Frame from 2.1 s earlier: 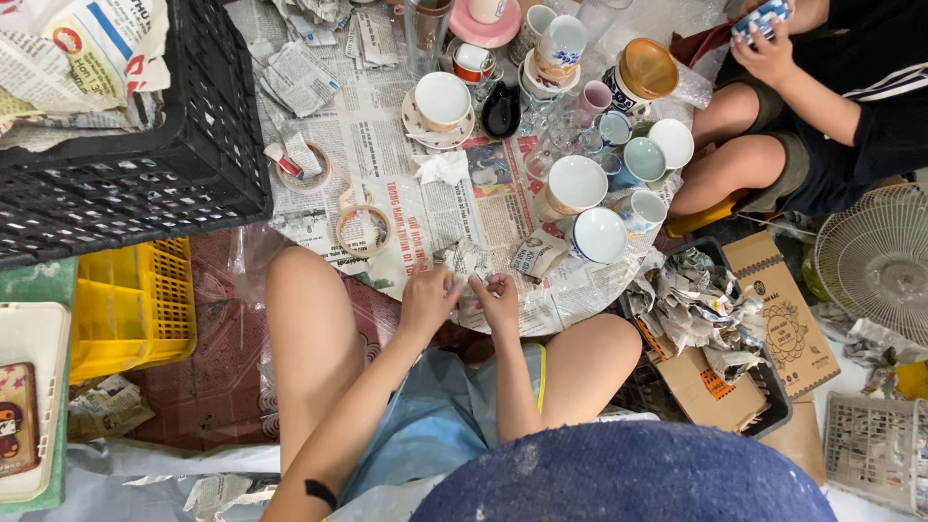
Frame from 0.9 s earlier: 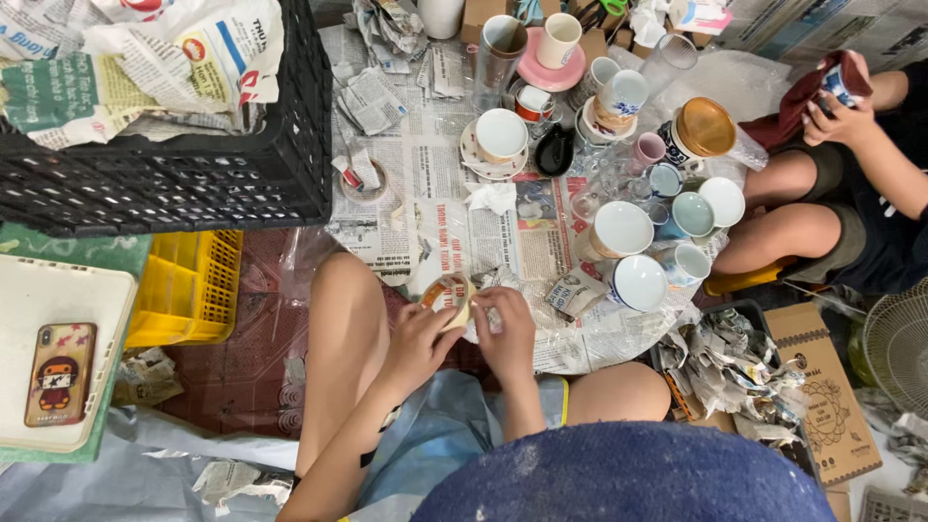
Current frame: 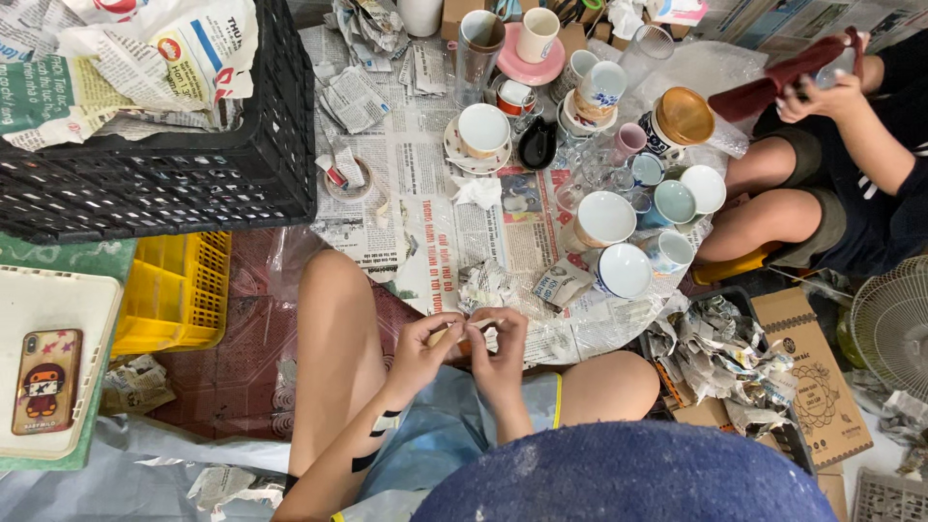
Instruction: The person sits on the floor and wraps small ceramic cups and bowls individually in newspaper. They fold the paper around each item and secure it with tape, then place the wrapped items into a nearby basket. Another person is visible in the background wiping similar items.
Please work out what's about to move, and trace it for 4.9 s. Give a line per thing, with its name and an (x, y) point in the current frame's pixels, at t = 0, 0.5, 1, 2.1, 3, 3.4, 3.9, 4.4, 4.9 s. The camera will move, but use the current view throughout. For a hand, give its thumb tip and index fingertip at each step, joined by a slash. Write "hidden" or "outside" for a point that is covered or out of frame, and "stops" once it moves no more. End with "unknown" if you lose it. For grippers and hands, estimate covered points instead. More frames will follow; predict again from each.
roll of clear tape: (451, 336) (425, 295) (424, 237) (432, 241) stops
newspaper-wrapped cup bundle: (486, 286) (486, 286) (486, 286) (518, 299) (511, 297) (507, 292) (503, 284) (496, 288) (542, 211)
left hand: (460, 326)/(465, 321) (416, 269)/(419, 262) (468, 277)/(469, 245) (509, 300)/(516, 291) (511, 296)/(518, 285) (514, 303)/(517, 286) (506, 308)/(505, 265) (479, 272)/(479, 258) (489, 225)/(481, 207)
right hand: (468, 330)/(490, 318) (453, 357)/(472, 338) (515, 304)/(566, 277) (530, 298)/(532, 289) (514, 295)/(518, 311) (512, 306)/(517, 304) (518, 313)/(527, 310) (501, 291)/(515, 269) (553, 217)/(573, 198)

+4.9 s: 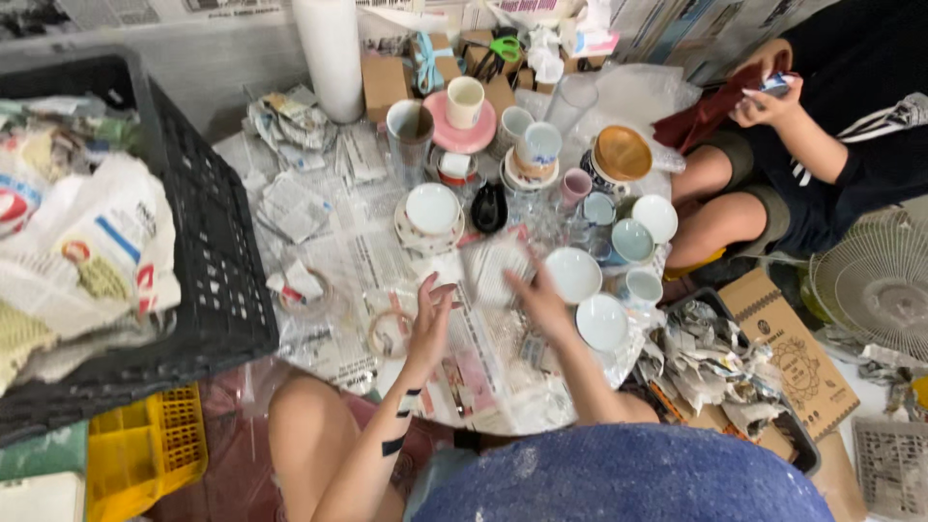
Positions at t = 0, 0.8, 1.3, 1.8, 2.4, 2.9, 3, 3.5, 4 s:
newspaper-wrapped cup bundle: (497, 271) (514, 69) (509, 86) stops
cream ceramic cup: (464, 101) (464, 101) (476, 74) (511, 261) (474, 352) (470, 332) (479, 340) (466, 346) (466, 346)
left hand: (447, 298)/(436, 277) (472, 292)/(466, 279) (463, 273)/(455, 259) (462, 313)/(446, 281) (465, 376)/(459, 338) (388, 364)/(375, 344) (411, 364)/(403, 344) outside/(648, 516) outside
right hand: (509, 276)/(525, 250) (523, 70)/(549, 46) (463, 90)/(474, 56) (484, 270)/(497, 242) (461, 373)/(480, 332) (455, 355)/(479, 315) (457, 360)/(495, 316) outside outside

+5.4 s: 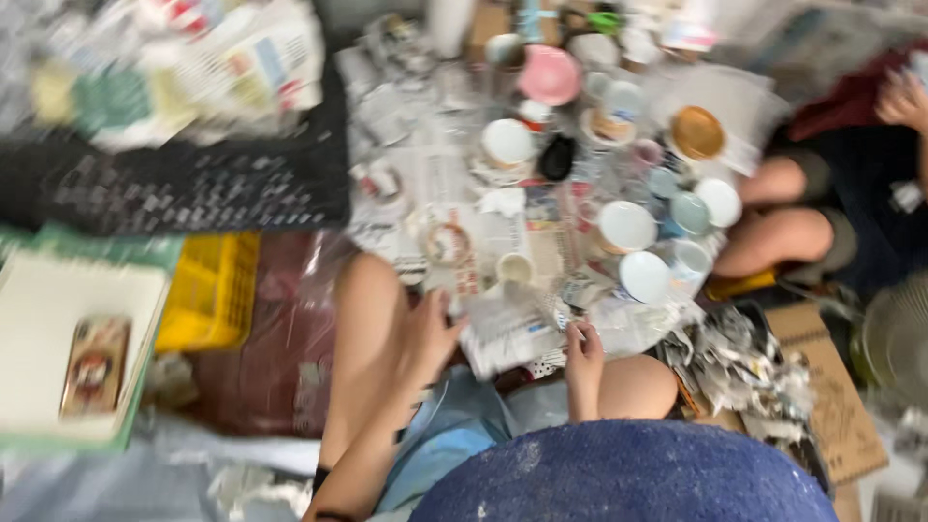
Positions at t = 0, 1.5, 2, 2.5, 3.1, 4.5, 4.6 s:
cream ceramic cup: (513, 271) (556, 277) (548, 293) (521, 274) (501, 284) (533, 309) (540, 315)
newspaper piece with blue headline: (510, 329) (456, 278) (478, 290) (461, 274) (470, 274) (516, 231) (522, 236)
left hand: (471, 318)/(453, 300) (439, 248)/(459, 252) (473, 269)/(479, 263) (442, 254)/(459, 255) (456, 257)/(463, 254) (515, 230)/(520, 209) (531, 332)/(552, 289)
right hand: (572, 324)/(569, 322) (538, 288)/(572, 269) (530, 308)/(568, 284) (508, 287)/(539, 265) (505, 280)/(518, 271) (542, 308)/(551, 313) (542, 310)/(551, 314)

